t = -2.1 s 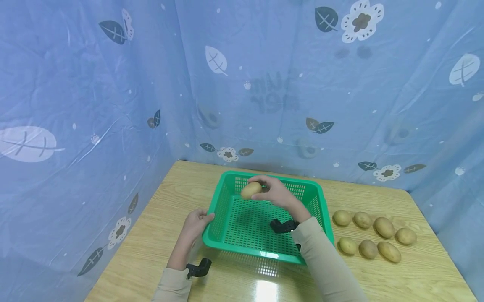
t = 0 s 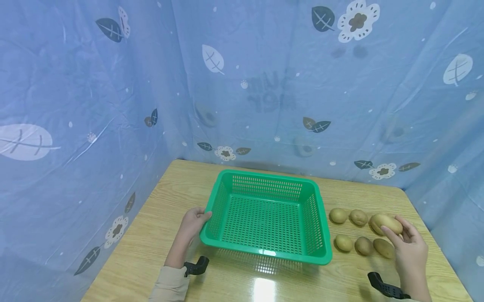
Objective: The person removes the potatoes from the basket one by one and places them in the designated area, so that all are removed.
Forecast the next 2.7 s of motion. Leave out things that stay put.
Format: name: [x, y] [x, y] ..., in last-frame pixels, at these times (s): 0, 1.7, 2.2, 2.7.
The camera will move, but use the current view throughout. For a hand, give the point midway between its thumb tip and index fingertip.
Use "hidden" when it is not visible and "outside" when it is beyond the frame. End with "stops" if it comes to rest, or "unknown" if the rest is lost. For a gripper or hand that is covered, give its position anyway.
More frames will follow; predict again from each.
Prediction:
long yellow potato: [389, 224] hidden [410, 256] [410, 257]

